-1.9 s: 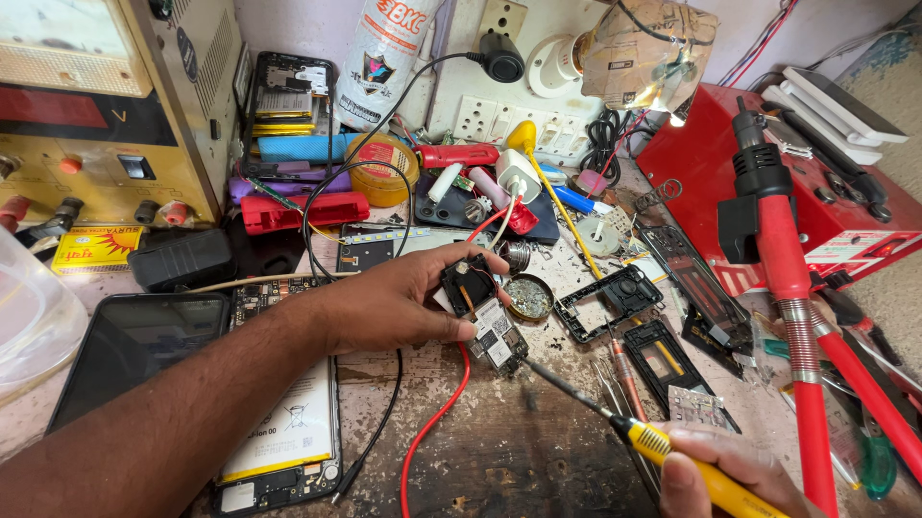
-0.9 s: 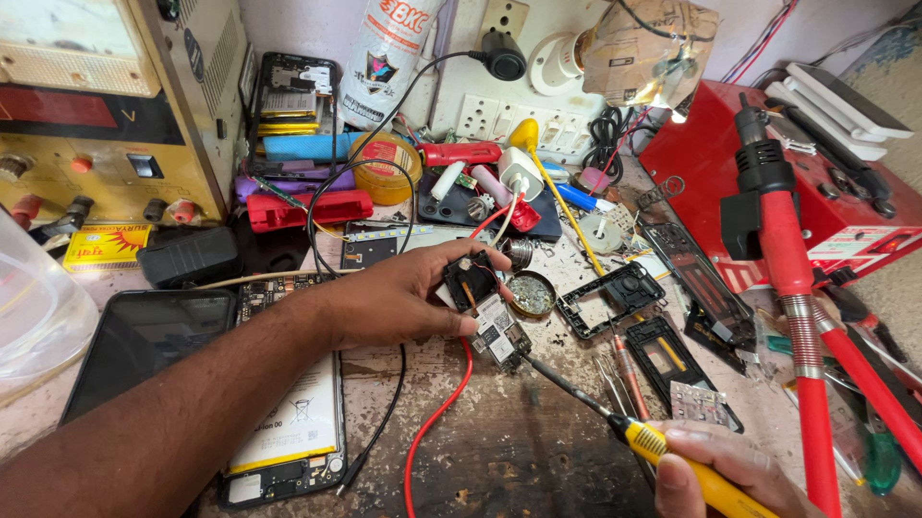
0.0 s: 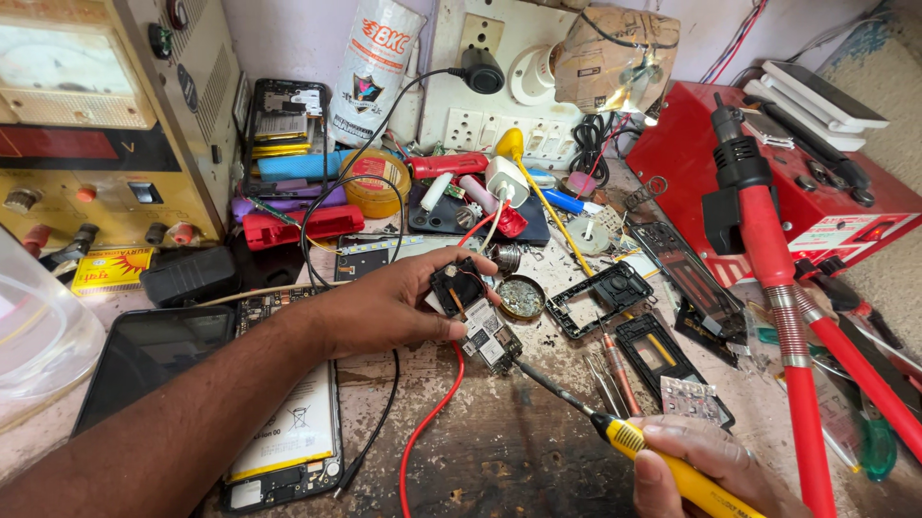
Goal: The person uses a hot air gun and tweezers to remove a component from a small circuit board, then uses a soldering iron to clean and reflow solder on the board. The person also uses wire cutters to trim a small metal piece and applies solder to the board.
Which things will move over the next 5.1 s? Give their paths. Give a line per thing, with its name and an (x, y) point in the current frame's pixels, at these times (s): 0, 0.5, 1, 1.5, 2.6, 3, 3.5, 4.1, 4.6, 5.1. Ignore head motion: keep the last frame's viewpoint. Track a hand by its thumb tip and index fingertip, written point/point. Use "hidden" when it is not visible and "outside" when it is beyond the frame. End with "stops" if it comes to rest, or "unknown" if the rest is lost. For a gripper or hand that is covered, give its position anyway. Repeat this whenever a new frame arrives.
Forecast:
yellow soldering iron: (628, 439) (628, 440) (632, 438) (636, 435) (635, 437) (631, 437) (635, 434) (630, 435) (633, 434) (646, 378)
right hand: (649, 452)/(659, 435) (647, 448)/(657, 432) (653, 445)/(662, 429) (656, 452)/(669, 430) (652, 446)/(666, 428) (644, 451)/(658, 425) (651, 453)/(666, 430) (650, 443)/(665, 425) (647, 447)/(663, 426) (659, 394)/(670, 375)

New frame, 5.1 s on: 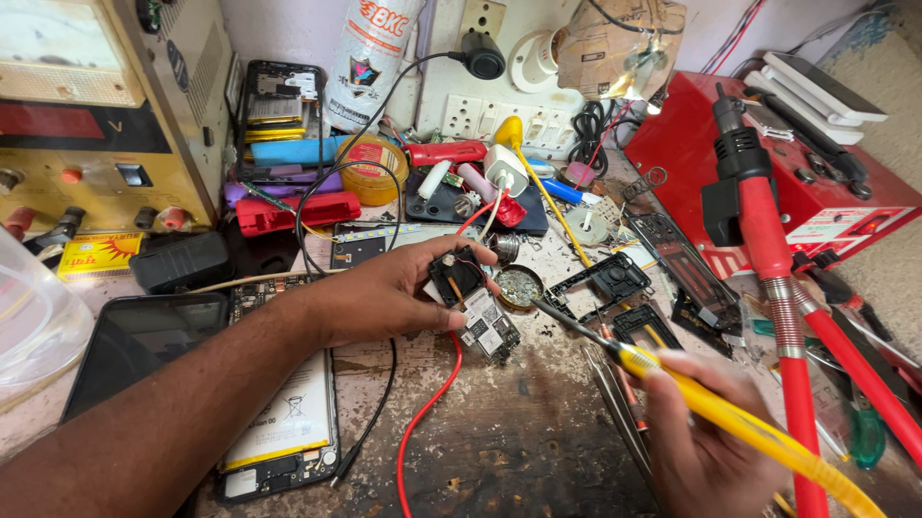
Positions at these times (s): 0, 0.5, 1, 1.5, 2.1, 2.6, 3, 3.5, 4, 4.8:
yellow soldering iron: (645, 366) (659, 376) (640, 428) stops
right hand: (658, 382)/(670, 363) (693, 384)/(696, 372) (666, 436)/(673, 425) (655, 435)/(671, 415) stops

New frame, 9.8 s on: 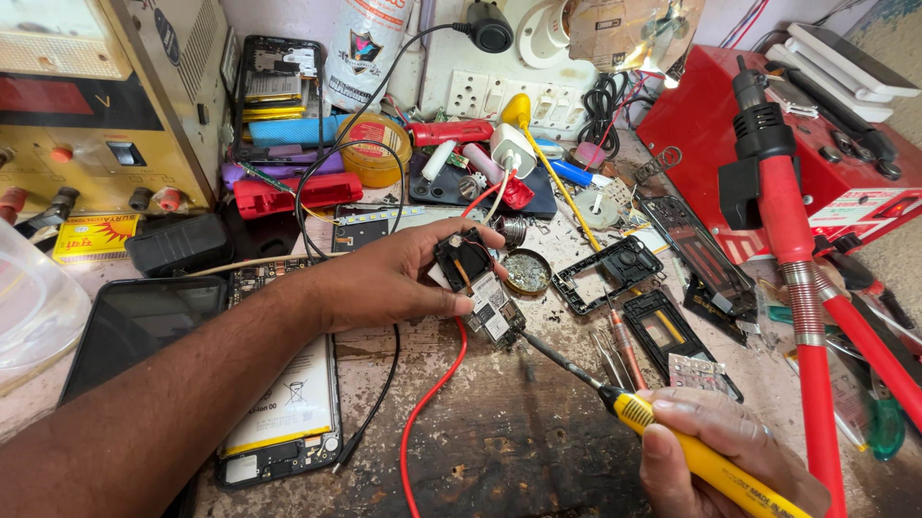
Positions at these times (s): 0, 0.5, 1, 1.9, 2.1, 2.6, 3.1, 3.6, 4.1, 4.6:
yellow soldering iron: (637, 413) (648, 412) (791, 397) (673, 310) (686, 313) (691, 481) (678, 473) (668, 468) stops
small phone circuit board: (483, 291) (481, 290) (500, 302) (510, 334) (514, 329) (512, 324) (511, 315) stops
left hand: (470, 310)/(506, 247) (469, 308)/(507, 245) (501, 320)/(512, 229) (515, 340)/(517, 261) (522, 337)/(517, 252) (515, 341)/(512, 247) (520, 334)/(516, 239) stops
right hand: (657, 422)/(669, 402) (680, 429)/(695, 411) (855, 437)/(819, 417) (647, 297)/(651, 283) (690, 313)/(694, 304) (718, 511)/(730, 482) (695, 489)/(714, 474) (681, 471)/(709, 471) (676, 472)/(707, 465) (672, 470)/(705, 460)

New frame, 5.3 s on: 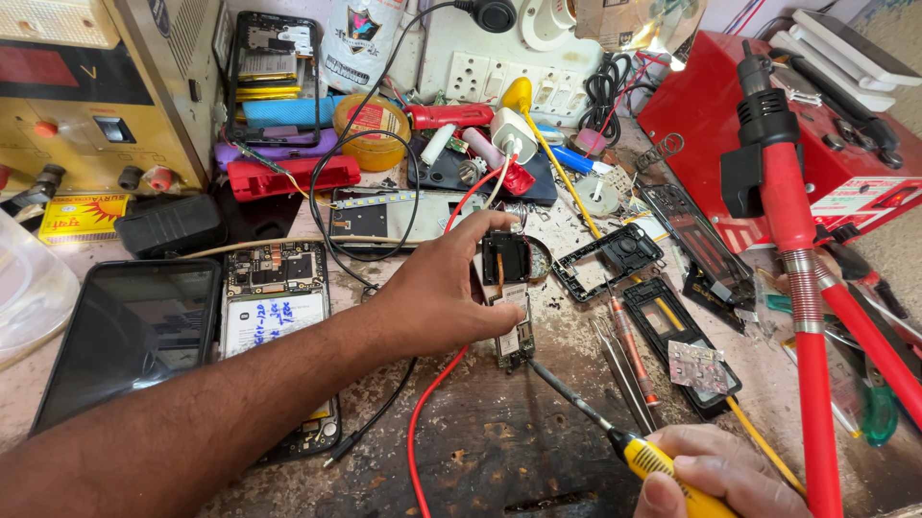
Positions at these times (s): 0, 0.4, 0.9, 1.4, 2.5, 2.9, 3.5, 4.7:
right hand: (656, 463)/(684, 457) (653, 460)/(681, 456) (639, 472)/(671, 460) (639, 480)/(667, 464) (667, 461)/(702, 456) (657, 459)/(687, 451) (664, 460)/(701, 454) (661, 459)/(698, 456)

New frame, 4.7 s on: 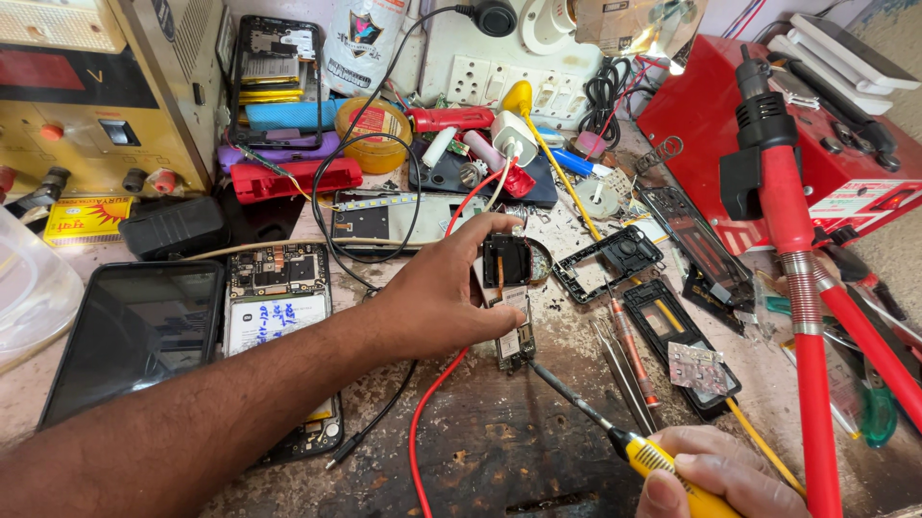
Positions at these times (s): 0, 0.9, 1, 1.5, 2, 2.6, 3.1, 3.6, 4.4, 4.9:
yellow soldering iron: (650, 459) (772, 445) (776, 433) (762, 415) (739, 394) (830, 416) (763, 402) (762, 397) (758, 392) (652, 435)
small phone circuit board: (509, 302) (519, 329) (521, 340) (546, 371) stops
left hand: (519, 321)/(514, 223) (520, 340)/(515, 274) (518, 347)/(504, 281) (533, 315)/(510, 268) (503, 236)/(509, 226) (512, 211)/(528, 203) (479, 229)/(481, 222) (454, 268)/(466, 262) (453, 207)/(460, 173) (689, 489)/(638, 513)
right hand: (660, 459)/(696, 456) (798, 455)/(776, 428) (813, 464)/(830, 445) (773, 440)/(814, 440) (733, 413)/(779, 413) (825, 440)/(875, 445) (770, 429)/(810, 427) (772, 422)/(810, 423) (746, 416)/(792, 414) (601, 492)/(669, 447)

